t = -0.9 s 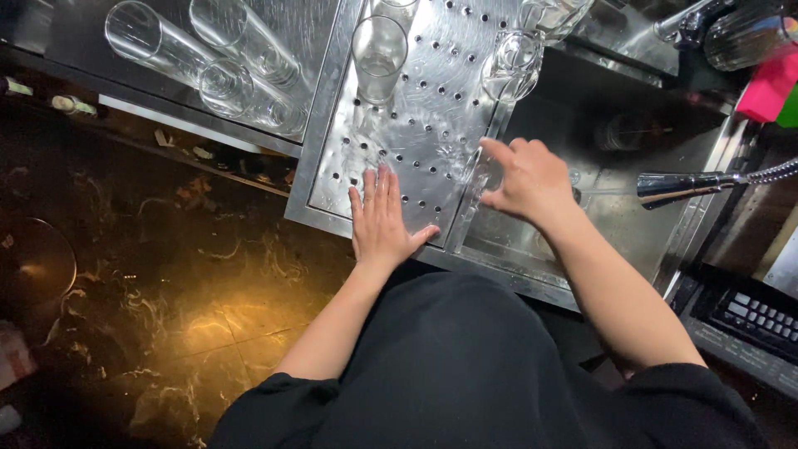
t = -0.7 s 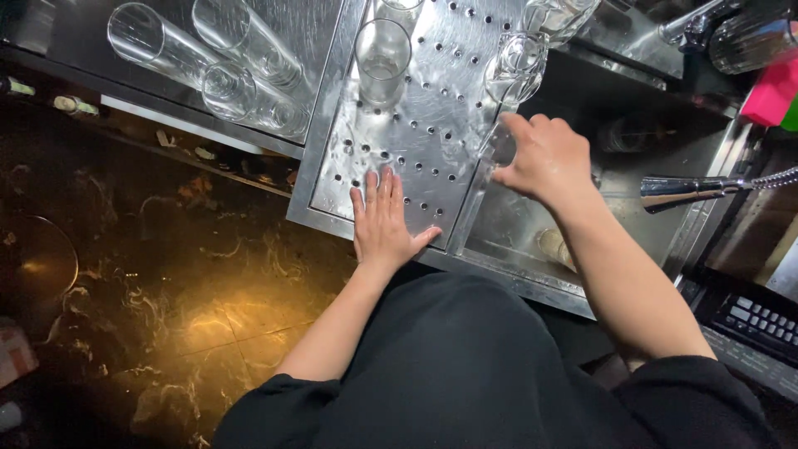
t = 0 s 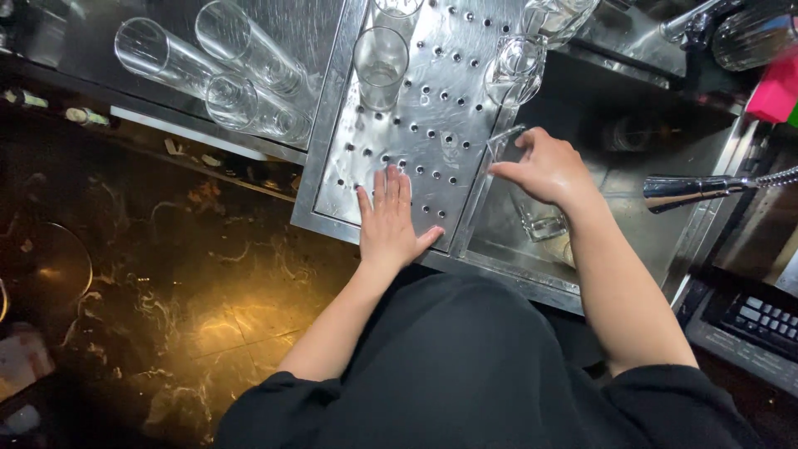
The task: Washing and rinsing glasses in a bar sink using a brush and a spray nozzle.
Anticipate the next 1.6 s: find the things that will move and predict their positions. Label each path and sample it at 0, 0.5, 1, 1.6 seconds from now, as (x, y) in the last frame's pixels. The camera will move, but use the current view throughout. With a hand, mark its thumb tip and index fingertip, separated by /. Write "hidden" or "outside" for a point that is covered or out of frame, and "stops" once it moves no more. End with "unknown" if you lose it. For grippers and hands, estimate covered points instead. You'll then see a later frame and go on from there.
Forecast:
clear drinking glass: (526, 185) (559, 228) (570, 223) (586, 210)
left hand: (443, 231)/(405, 174) (478, 167)/(472, 120) (476, 155)/(470, 113) (471, 157)/(467, 114)
right hand: (493, 170)/(519, 149) (526, 207)/(552, 193) (550, 193)/(575, 185) (565, 194)/(596, 185)

